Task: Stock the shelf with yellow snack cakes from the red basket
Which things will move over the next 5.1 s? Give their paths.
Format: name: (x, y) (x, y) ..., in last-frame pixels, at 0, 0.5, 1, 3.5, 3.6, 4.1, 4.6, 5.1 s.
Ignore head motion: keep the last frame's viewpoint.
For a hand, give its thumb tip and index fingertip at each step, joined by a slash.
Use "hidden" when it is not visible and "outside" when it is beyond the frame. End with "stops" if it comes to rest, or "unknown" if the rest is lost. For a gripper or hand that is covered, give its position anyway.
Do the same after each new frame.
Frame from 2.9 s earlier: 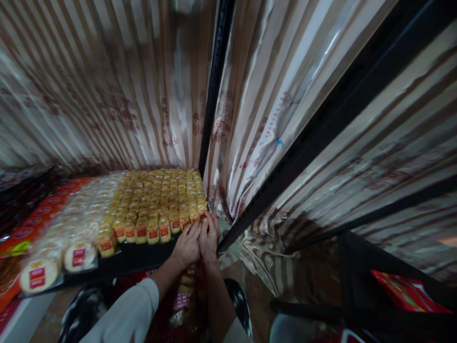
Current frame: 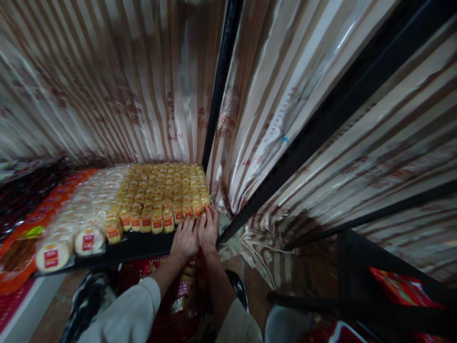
yellow snack cake with red label: hidden hidden hidden hidden hidden (173, 275) (184, 256) (206, 216)
left hand: (198, 233)/(200, 219) (198, 234)/(199, 221) (198, 234)/(200, 222) (170, 266)/(168, 265) (170, 269)/(167, 267) (167, 280)/(164, 271) (175, 258)/(180, 247) (202, 218)/(208, 206)
right hand: (206, 216)/(205, 206) (207, 216)/(205, 208) (207, 217)/(205, 208) (186, 259)/(186, 260) (185, 260)/(186, 260) (183, 277)/(183, 273) (193, 270)/(198, 255) (201, 249)/(206, 229)

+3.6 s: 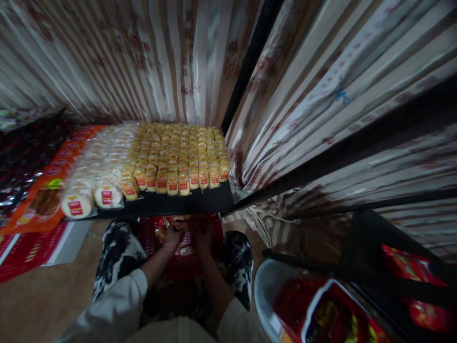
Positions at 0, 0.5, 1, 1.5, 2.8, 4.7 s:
yellow snack cake with red label: hidden (189, 232) (200, 218) (224, 184) (227, 183) (226, 179)
left hand: (184, 226)/(181, 224) (184, 235)/(181, 228) (193, 220)/(198, 210) (222, 186)/(229, 174) (223, 189)/(230, 182) unknown
right hand: (198, 221)/(198, 220) (198, 235)/(197, 231) (210, 231)/(214, 219) (218, 214)/(225, 197) (220, 200)/(223, 186) (200, 229)/(200, 226)

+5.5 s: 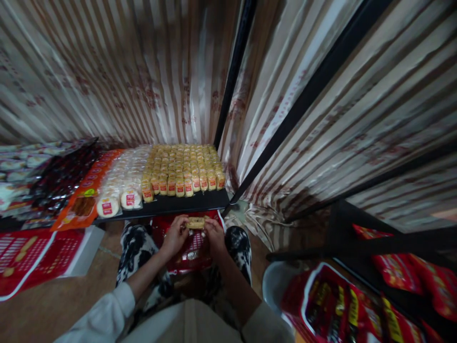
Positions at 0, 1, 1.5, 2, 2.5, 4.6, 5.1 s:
yellow snack cake with red label: (196, 223) (199, 212) (203, 208) (204, 192) (205, 184) (198, 187) (198, 187)
left hand: (188, 229)/(191, 224) (196, 207)/(194, 206) (201, 212)/(196, 209) (196, 206)/(196, 201) (195, 203)/(198, 195) unknown
right hand: (205, 223)/(205, 222) (207, 215)/(206, 213) (210, 209)/(211, 206) (208, 194)/(209, 187) (203, 188)/(202, 181) unknown

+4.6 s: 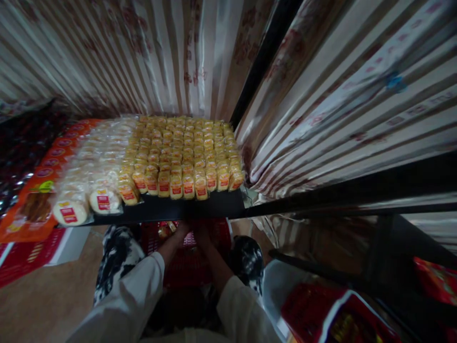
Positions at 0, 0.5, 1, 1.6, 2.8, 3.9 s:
yellow snack cake with red label: hidden hidden (183, 231) (184, 241) (215, 190) (215, 186)

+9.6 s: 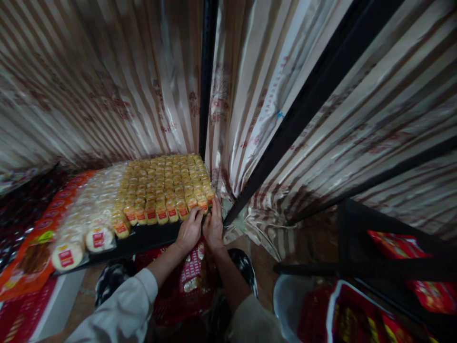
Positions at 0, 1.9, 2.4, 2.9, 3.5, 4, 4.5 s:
yellow snack cake with red label: hidden hidden hidden (173, 260) (177, 259) (178, 255) (145, 235)

